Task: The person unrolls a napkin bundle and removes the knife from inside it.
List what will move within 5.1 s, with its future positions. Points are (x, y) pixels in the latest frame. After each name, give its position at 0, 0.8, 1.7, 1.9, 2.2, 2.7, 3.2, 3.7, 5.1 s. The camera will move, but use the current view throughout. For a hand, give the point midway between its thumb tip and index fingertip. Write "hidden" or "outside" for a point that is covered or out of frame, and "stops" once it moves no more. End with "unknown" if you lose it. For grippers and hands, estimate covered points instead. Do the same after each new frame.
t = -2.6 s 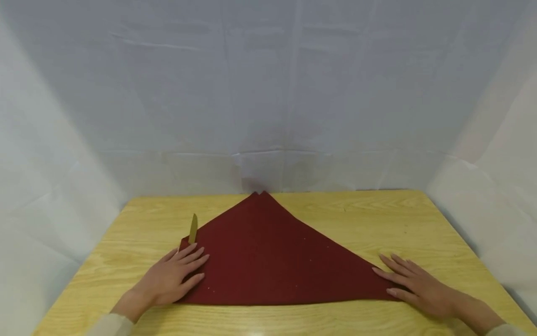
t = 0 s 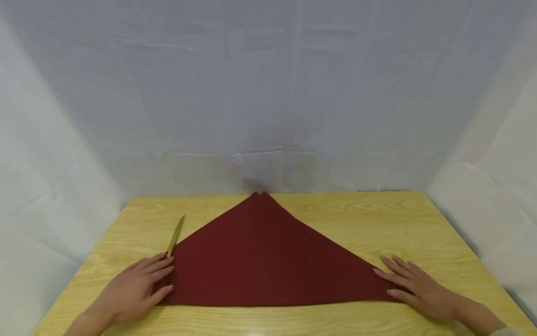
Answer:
left hand: (172, 274) (159, 275) (161, 277) (161, 279) (160, 281) (155, 283) (148, 282) (148, 283) (139, 284)

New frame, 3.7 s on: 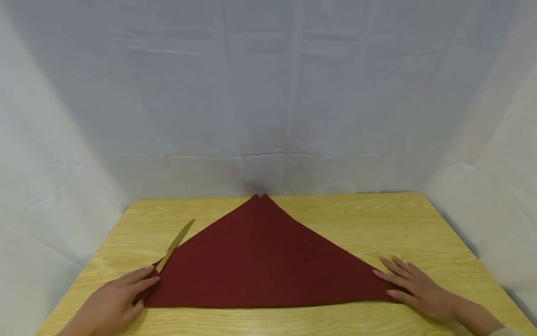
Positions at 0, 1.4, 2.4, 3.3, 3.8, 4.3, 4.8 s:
left hand: (151, 285) (142, 286) (129, 288) (137, 283) (132, 280) (139, 286) (128, 277)

